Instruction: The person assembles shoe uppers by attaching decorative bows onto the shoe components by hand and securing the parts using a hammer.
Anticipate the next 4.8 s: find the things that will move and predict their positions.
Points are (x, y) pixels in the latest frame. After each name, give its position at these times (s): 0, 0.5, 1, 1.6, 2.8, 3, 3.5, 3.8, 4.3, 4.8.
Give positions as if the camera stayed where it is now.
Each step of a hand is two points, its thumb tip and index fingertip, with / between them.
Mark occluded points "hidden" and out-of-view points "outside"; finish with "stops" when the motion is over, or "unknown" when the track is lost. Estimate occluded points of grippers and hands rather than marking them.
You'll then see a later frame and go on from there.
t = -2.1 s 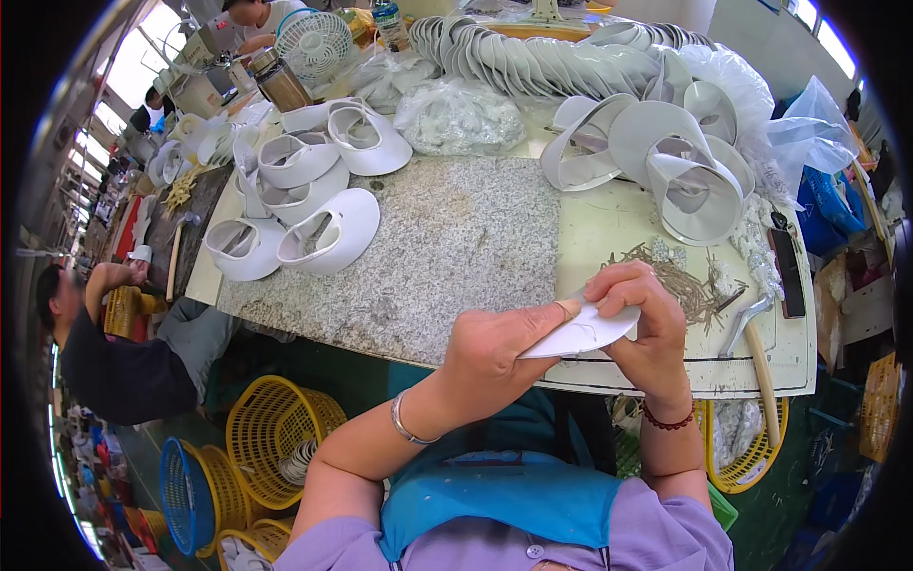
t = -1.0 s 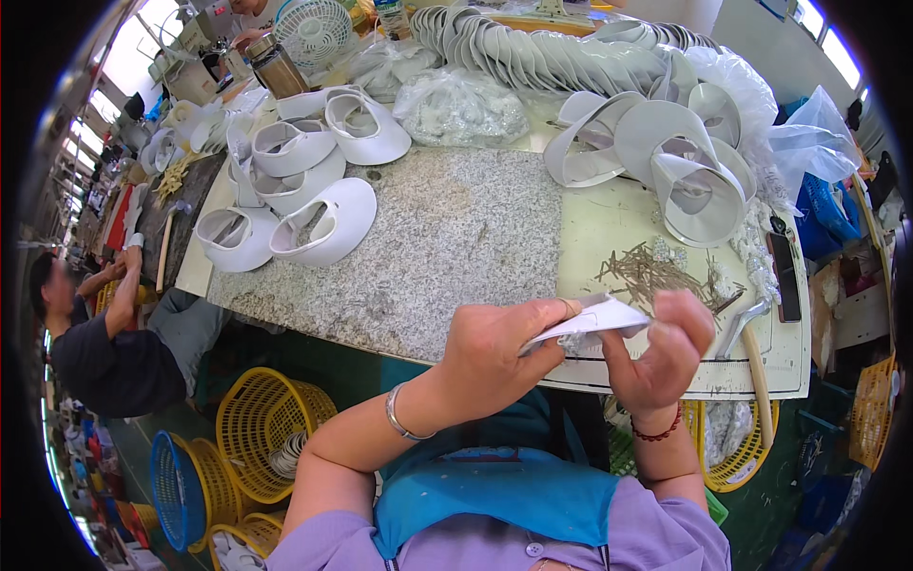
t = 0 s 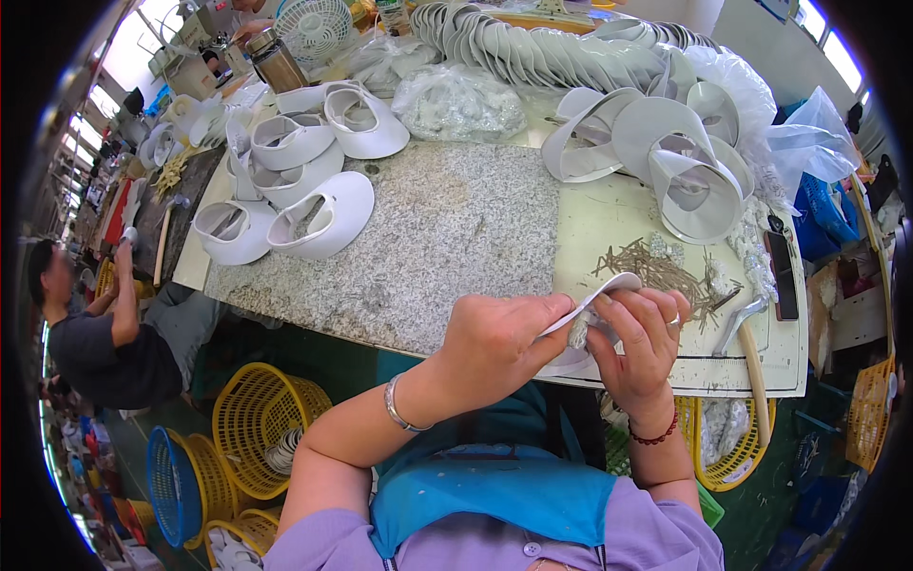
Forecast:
white shoe upper: (582, 321) (586, 313) (579, 302) (566, 303) (557, 293) (557, 292) (565, 297) (563, 297) (578, 304) (581, 308)
sparkly silver bow: (581, 330) (575, 326) (570, 322) (562, 321) (558, 306) (557, 304) (561, 307) (565, 307) (568, 309) (574, 324)
left hand: (563, 326)/(568, 308) (556, 332)/(560, 309) (550, 315)/(549, 294) (548, 307)/(550, 284) (550, 299)/(554, 279) (549, 299)/(554, 283) (549, 303)/(551, 295) (550, 303)/(555, 295) (553, 308)/(563, 288) (559, 318)/(569, 296)
right hand: (588, 327)/(598, 305) (579, 327)/(592, 314) (573, 327)/(579, 304) (570, 321)/(574, 315) (568, 310)/(573, 310) (568, 309)/(574, 307) (570, 313)/(574, 313) (571, 312)/(580, 314) (585, 300)/(606, 259) (582, 310)/(608, 256)

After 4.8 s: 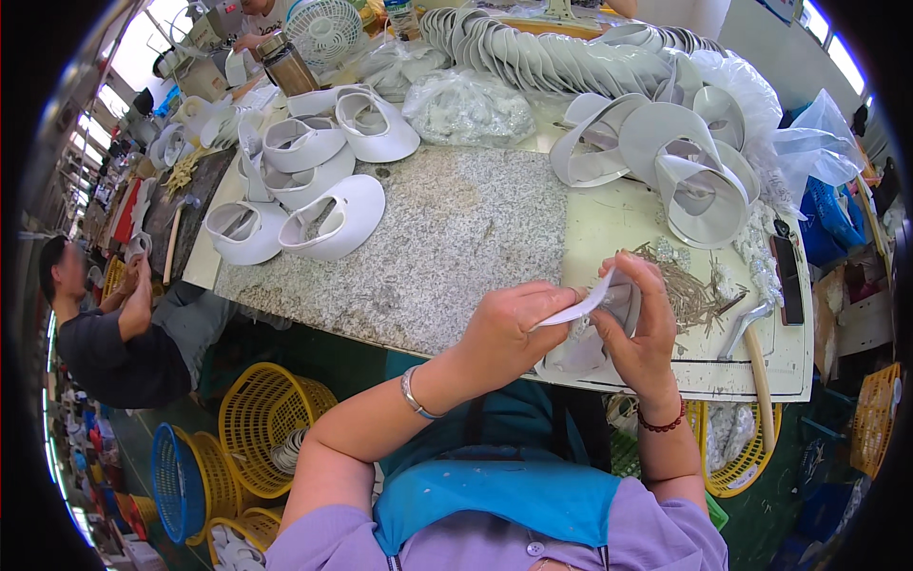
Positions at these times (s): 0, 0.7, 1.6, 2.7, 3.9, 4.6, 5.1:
white shoe upper: (588, 311) (592, 328) (582, 338) (497, 282) (500, 280) stops
hammer with wooden handle: (756, 354) (756, 354) (756, 354) (756, 354) (756, 354) (782, 335) (591, 318)
left hand: (565, 321)/(575, 299) (573, 328)/(586, 305) (562, 344)/(581, 309) (494, 348)/(494, 315) (489, 345)/(494, 311) (488, 345)/(493, 305) (496, 342)/(500, 303)
right hand: (588, 314)/(614, 260) (594, 324)/(613, 286) (589, 334)/(601, 320) (523, 315)/(519, 303) (580, 324)/(578, 292) (771, 321)/(769, 315) (598, 281)/(583, 301)

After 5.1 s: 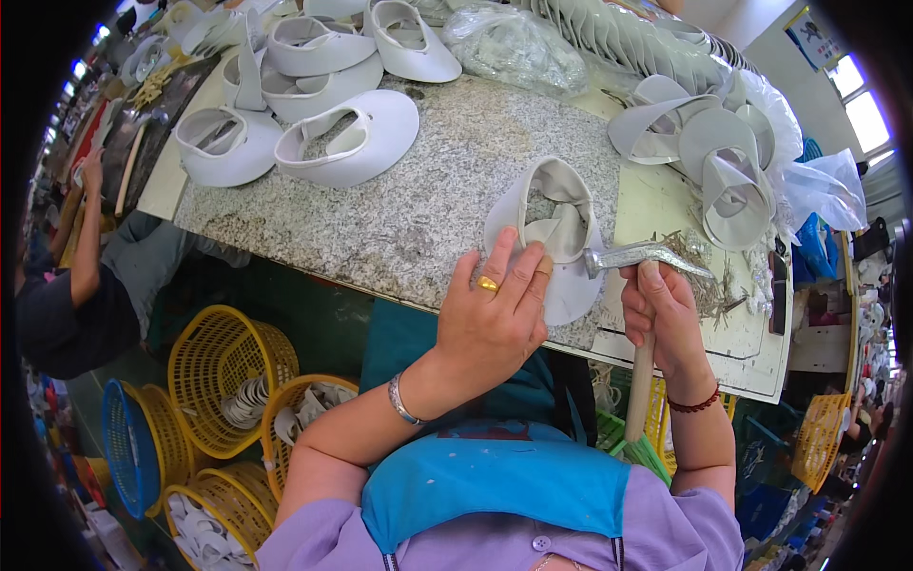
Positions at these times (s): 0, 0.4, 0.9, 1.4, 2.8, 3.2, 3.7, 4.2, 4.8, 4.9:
hammer with wooden handle: (649, 300) (638, 303) (631, 302) (670, 290) (631, 303) (640, 306) (642, 306) (659, 290) (647, 287) (623, 299)
right hand: (643, 261)/(621, 277) (637, 267)/(615, 285) (627, 271)/(613, 289) (635, 283)/(630, 261) (600, 299)/(598, 280) (604, 302)/(607, 287) (599, 305)/(603, 289) (614, 289)/(615, 272) (609, 281)/(605, 262) (604, 289)/(601, 270)

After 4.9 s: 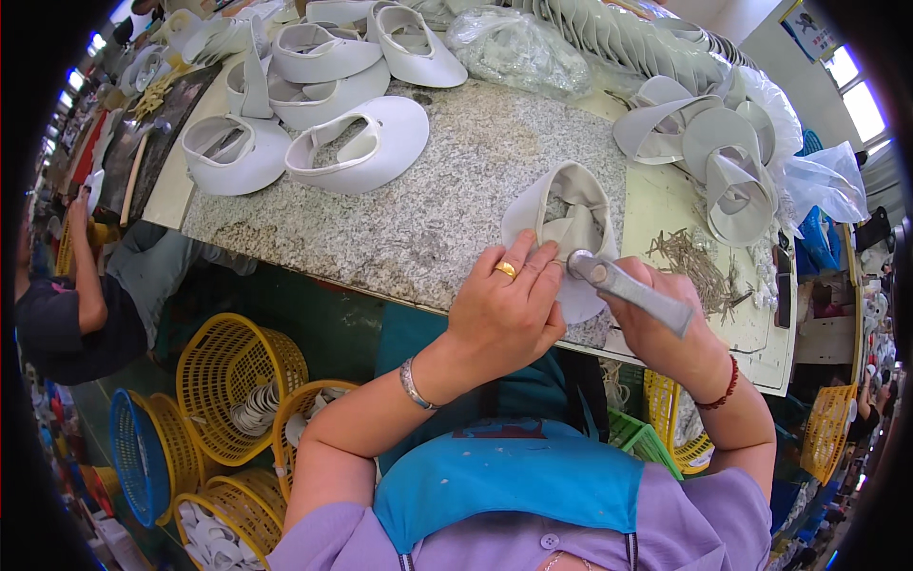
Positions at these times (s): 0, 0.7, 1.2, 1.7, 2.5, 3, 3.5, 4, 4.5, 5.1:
white shoe upper: (564, 237) (561, 227) (471, 19) (426, 8) (445, 4) stops
hammer with wooden handle: (635, 298) (642, 310) (699, 360) (738, 345) (751, 351) (767, 351) stops
white shoe upper: (739, 197) (739, 197) (739, 197) (739, 197) (739, 197) (740, 193) (790, 222) (803, 270) (587, 245) (545, 215)
left hand: (545, 303)/(552, 265) (547, 297)/(564, 241) (491, 86)/(509, 45) (451, 63)/(450, 36) (678, 135)/(670, 98) (665, 147)/(701, 143) (639, 145)/(665, 127) (655, 159)/(671, 131) (603, 186)/(602, 160) (671, 292)/(685, 261)
right hand: (613, 288)/(609, 271) (614, 301)/(603, 278) (669, 341)/(671, 334) (707, 346)/(714, 329) (719, 339)/(730, 326) (704, 200)/(716, 200) (786, 233)/(776, 222) (802, 355)/(792, 335) (686, 312)/(692, 291) (725, 279)/(725, 279)

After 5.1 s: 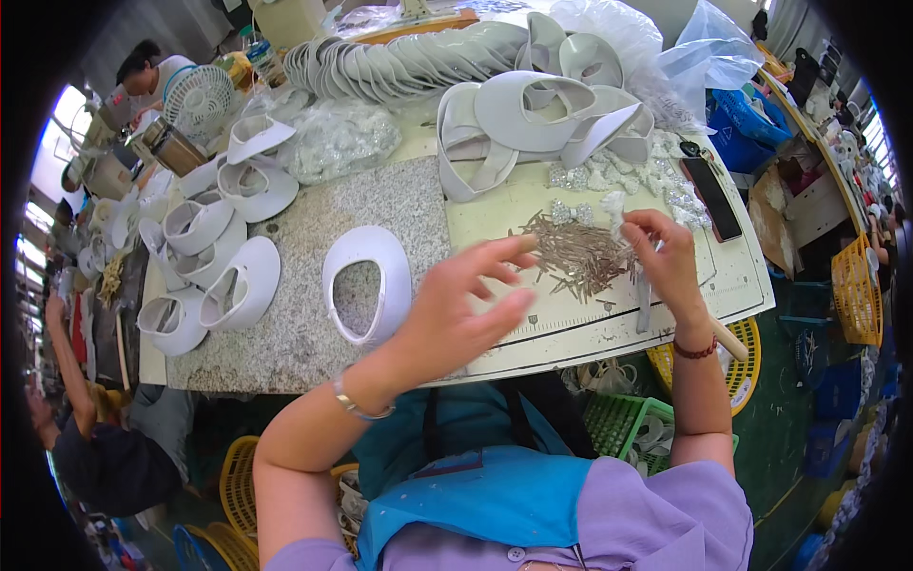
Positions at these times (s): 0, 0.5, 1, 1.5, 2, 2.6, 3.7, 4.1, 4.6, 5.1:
sparkly silver bow: (616, 214) (539, 266) (533, 268) (537, 268) (535, 269) (538, 270) (534, 274) (512, 279) (514, 292) (512, 285)
thin metal fastening strip: hidden hidden (590, 244) (549, 276) (550, 279) (551, 276) (551, 274) hidden hidden hidden
left hand: (519, 293)/(530, 250) (541, 271)/(548, 273) (521, 260)/(539, 268) (533, 273)/(539, 261) (527, 270)/(540, 267) (526, 268)/(540, 265) (527, 272)/(543, 278) (509, 277)/(519, 283) (515, 294)/(517, 278) (509, 290)/(511, 283)
right hand: (626, 231)/(627, 230) (588, 253)/(591, 246) (591, 248)/(588, 248) (553, 289)/(549, 277) (555, 292)/(552, 280) (558, 289)/(553, 279) (552, 283)/(558, 277) (531, 282)/(536, 279) (535, 290)/(533, 276) (518, 298)/(518, 269)

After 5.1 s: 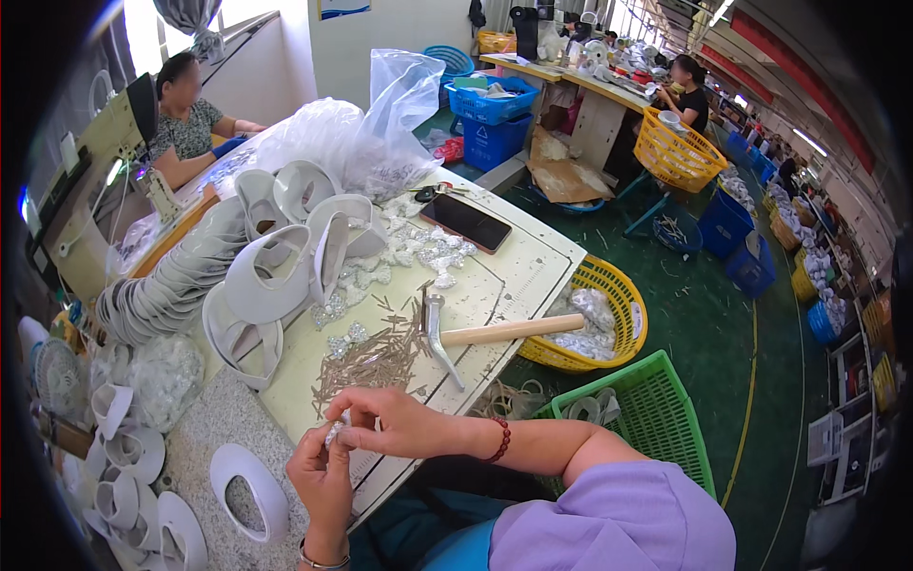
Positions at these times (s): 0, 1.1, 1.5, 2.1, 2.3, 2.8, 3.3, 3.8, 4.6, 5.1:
white shoe upper: (248, 491) (255, 485) (253, 494) (274, 488) (277, 496) (281, 506) stops
sparkly silver bow: (338, 430) (338, 444) (348, 471) (292, 503) (282, 511) (303, 527) (303, 518) (305, 508) stops
left hand: (339, 434)/(341, 426) (245, 469)/(221, 453) (261, 503)/(243, 478) (237, 492)/(255, 481) (244, 508)/(274, 501) (272, 522)/(233, 491) (295, 533)/(284, 515) (289, 528)/(277, 517) stops
right hand: (347, 438)/(333, 416) (345, 443)/(343, 433) (351, 468)/(351, 459) (299, 496)/(289, 490) (291, 500)/(281, 496) (313, 523)/(304, 513) (301, 522)/(282, 488) (307, 522)/(281, 504) (310, 515)/(275, 503) (317, 514)/(281, 500)

